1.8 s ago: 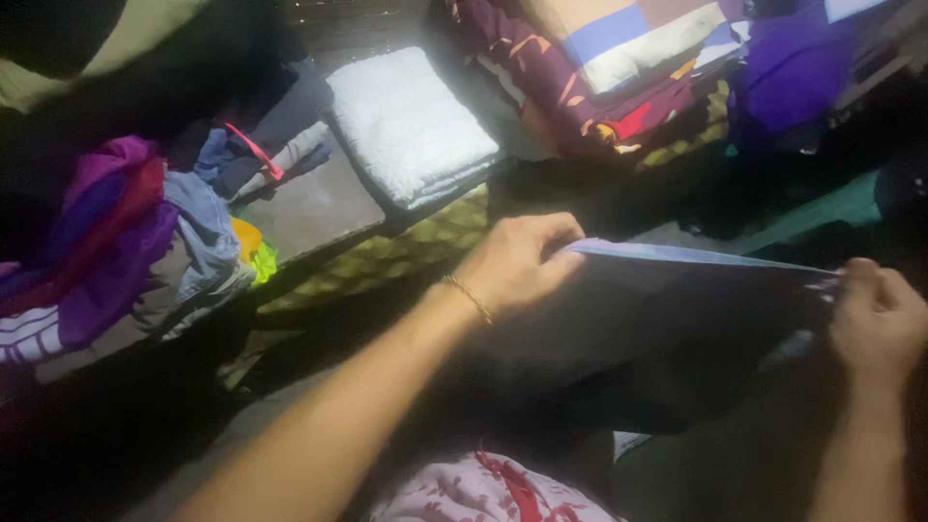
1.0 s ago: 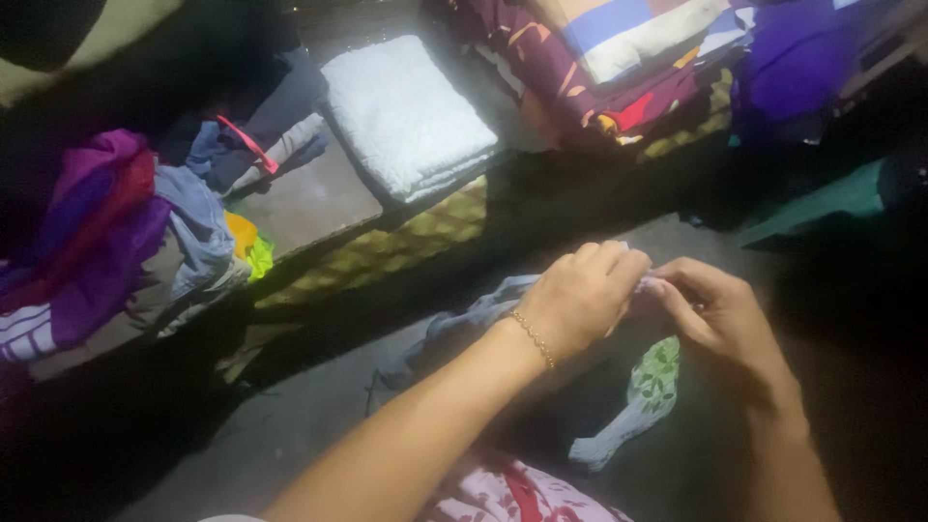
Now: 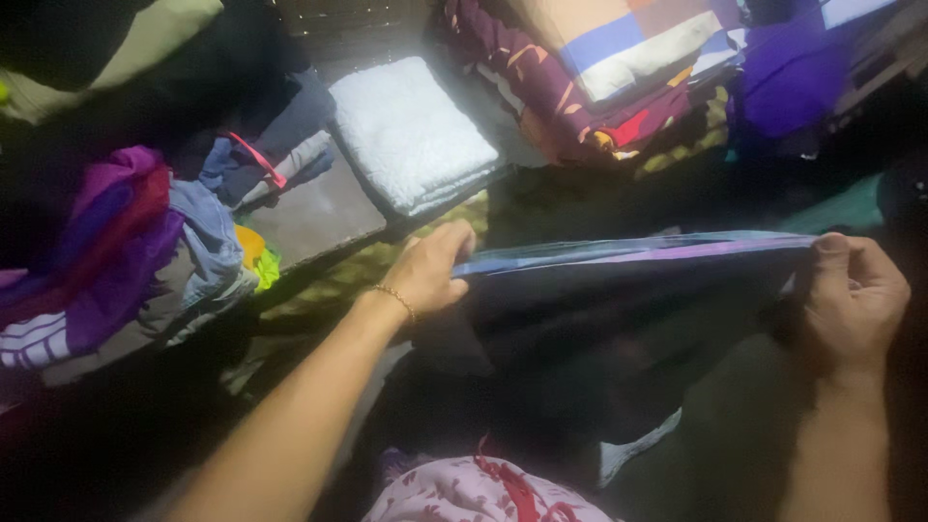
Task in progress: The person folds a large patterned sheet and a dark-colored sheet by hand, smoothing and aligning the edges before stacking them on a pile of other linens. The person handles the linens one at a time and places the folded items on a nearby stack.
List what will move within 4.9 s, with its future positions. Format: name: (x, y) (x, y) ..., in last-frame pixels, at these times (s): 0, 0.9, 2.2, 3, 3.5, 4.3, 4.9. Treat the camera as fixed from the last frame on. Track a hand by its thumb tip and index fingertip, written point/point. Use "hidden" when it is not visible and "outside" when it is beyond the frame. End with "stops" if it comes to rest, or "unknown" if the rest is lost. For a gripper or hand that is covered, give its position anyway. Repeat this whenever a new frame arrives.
blue-green and purple plaid sheet: (616, 297) (593, 307) (609, 295) (608, 324) (603, 247) (629, 313) (639, 315)
left hand: (458, 280)/(465, 249) (405, 344)/(418, 314) (654, 361)/(642, 352) (606, 260)/(589, 238) (625, 333)/(618, 292) (559, 421)/(578, 388) (567, 386)/(563, 374)
right hand: (825, 241)/(807, 265) (795, 229)/(774, 247) (798, 272)/(783, 285) (680, 249)/(676, 217) (671, 249)/(648, 280) (831, 257)/(785, 285) (872, 270)/(823, 293)

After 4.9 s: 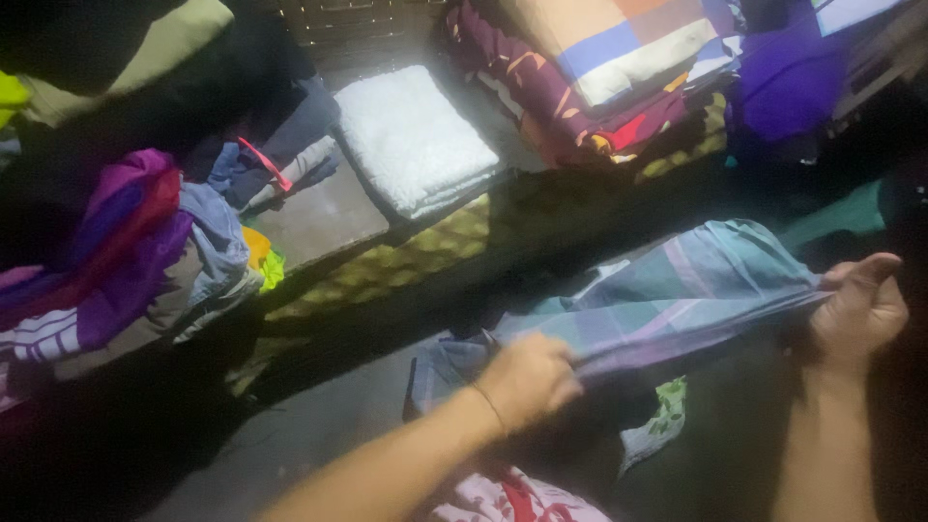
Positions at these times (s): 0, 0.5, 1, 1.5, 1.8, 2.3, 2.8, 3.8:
blue-green and purple plaid sheet: (645, 319) (661, 319) (646, 318) (641, 308) (642, 307) (608, 289) (558, 335) (585, 345)
left hand: (572, 387)/(569, 375) (529, 351)/(514, 321) (495, 310)/(482, 305) (493, 281)/(493, 263) (498, 276)/(485, 265) (495, 215)/(494, 226) (475, 248)/(465, 239) (578, 337)/(584, 341)
right hand: (878, 278)/(829, 301) (872, 273)/(827, 296) (864, 259)/(822, 290) (856, 264)/(818, 293) (865, 267)/(820, 294) (800, 309)/(819, 289) (750, 366)/(744, 343) (655, 370)/(662, 342)

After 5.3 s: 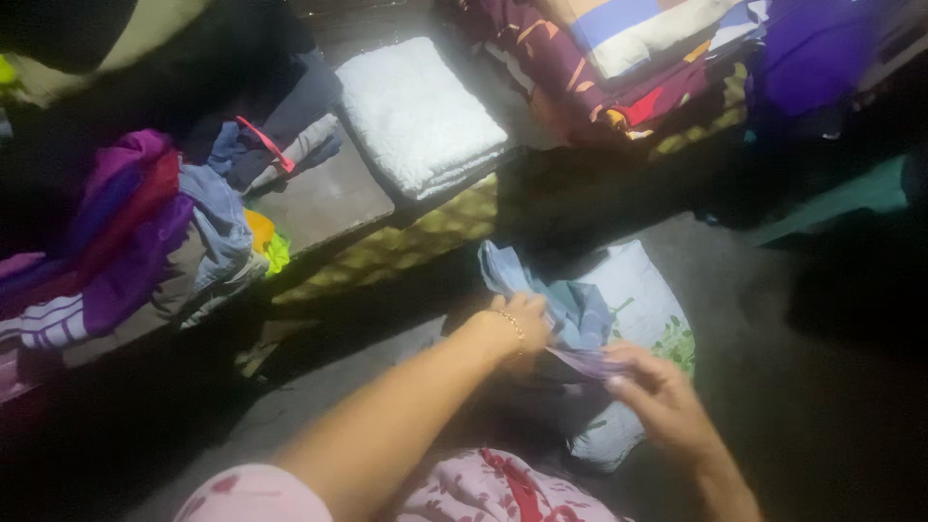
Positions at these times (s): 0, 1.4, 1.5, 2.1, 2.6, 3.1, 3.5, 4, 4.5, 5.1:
blue-green and purple plaid sheet: (566, 322) (650, 355) (639, 345) (588, 452) (685, 475) (673, 446) (693, 372) (615, 354) (549, 368) (517, 386)
left hand: (519, 366)/(540, 346) (564, 352)/(565, 346) (546, 364)/(554, 372) (540, 419)/(535, 377) (677, 452)/(673, 408) (583, 380)/(601, 354) (429, 292)/(450, 273) (322, 299)/(322, 282) (228, 344)/(229, 334) (146, 391)/(135, 381)
right hand: (612, 381)/(594, 366) (798, 259)/(779, 253) (836, 252)/(818, 243) (838, 443)/(804, 449) (882, 467)/(846, 470) outside/(916, 455) outside (902, 263)/(885, 268) (857, 258)/(842, 262) (889, 264)/(884, 248)

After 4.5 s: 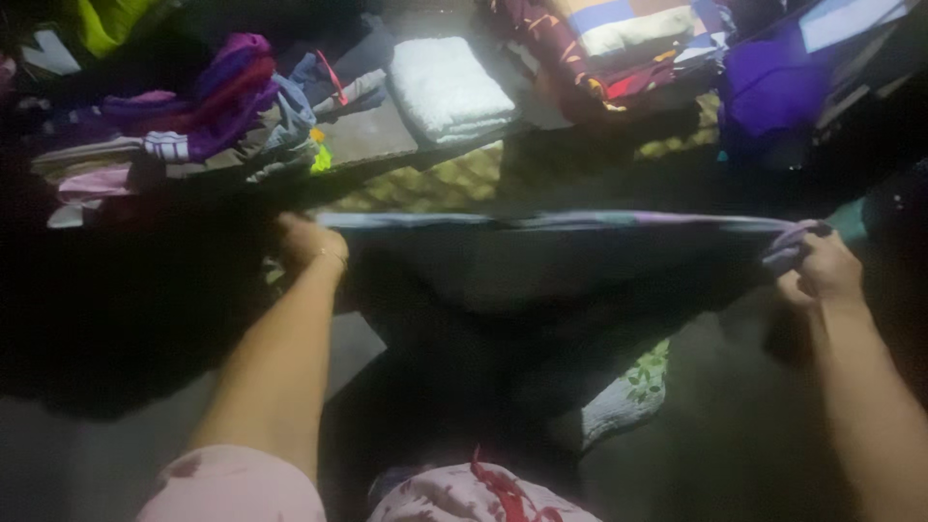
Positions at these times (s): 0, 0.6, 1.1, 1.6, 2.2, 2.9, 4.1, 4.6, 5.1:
blue-green and purple plaid sheet: (551, 283) (524, 287) (541, 301) (529, 298) (524, 271) (560, 281) (534, 266) (528, 270) (529, 255)
left hand: (322, 219)/(321, 217) (266, 230)/(257, 228) (319, 225)/(304, 206) (279, 208)/(254, 192) (273, 163)/(265, 167) (596, 236)/(598, 220) (636, 293)/(630, 273) (626, 279)/(630, 267) (635, 260)/(624, 240)
right hand: (800, 229)/(788, 232) (827, 239)/(822, 225) (852, 263)/(857, 254) (830, 274)/(837, 264) (803, 263)/(811, 254) (654, 199)/(642, 197) (699, 221)/(691, 219) (703, 231)/(696, 231) (698, 219)/(687, 219)

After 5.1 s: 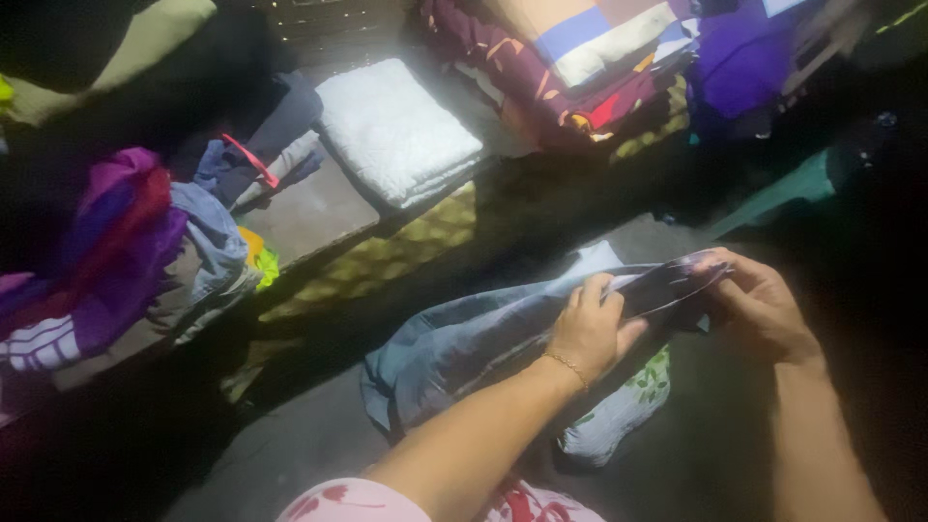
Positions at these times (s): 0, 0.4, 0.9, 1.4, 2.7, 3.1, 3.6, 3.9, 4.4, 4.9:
blue-green and purple plaid sheet: (515, 336) (571, 375) (506, 339) (500, 324) (528, 392) (555, 410) (559, 357) (561, 336) (582, 333) (586, 320)
left hand: (639, 325)/(622, 300) (594, 318)/(612, 311) (611, 364)/(598, 334) (577, 332)/(581, 325) (583, 329)/(584, 308) (593, 375)/(611, 356) (559, 333)/(570, 315) (551, 330)/(553, 305) (567, 345)/(562, 334) (579, 340)/(573, 322)
right hand: (712, 281)/(695, 276) (715, 277)/(697, 274) (716, 259)/(697, 255) (738, 252)/(718, 247) (628, 335)/(642, 289) (648, 296)/(616, 296) (636, 287)/(615, 290) (663, 248)/(644, 251) (719, 233)/(697, 225) (721, 228)/(693, 222)

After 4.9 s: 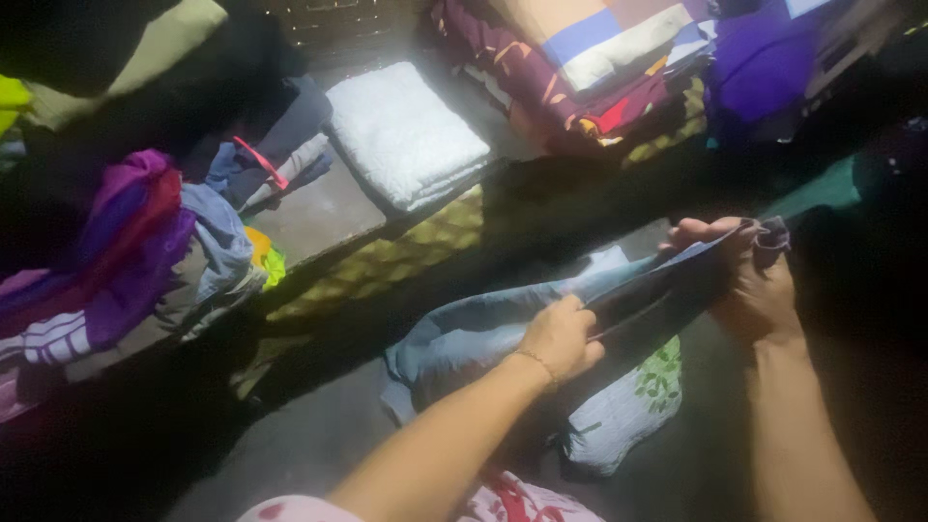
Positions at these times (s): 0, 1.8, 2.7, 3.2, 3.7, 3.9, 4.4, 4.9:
blue-green and purple plaid sheet: (602, 326) (588, 305) (630, 312) (602, 346) (592, 347) (583, 319) (596, 307) (567, 304)
left hand: (595, 347)/(589, 328) (566, 275)/(558, 270) (618, 295)/(614, 290) (634, 278)/(636, 268) (608, 296)/(625, 256) (525, 288)/(534, 264) (534, 275)/(519, 257) (401, 235)/(389, 225)
right hand: (745, 237)/(716, 230) (763, 231)/(752, 244) (786, 238)/(761, 248) (739, 247)/(740, 202) (665, 281)/(655, 269) (697, 261)/(688, 263) (732, 256)/(721, 257) (748, 258)/(735, 260)

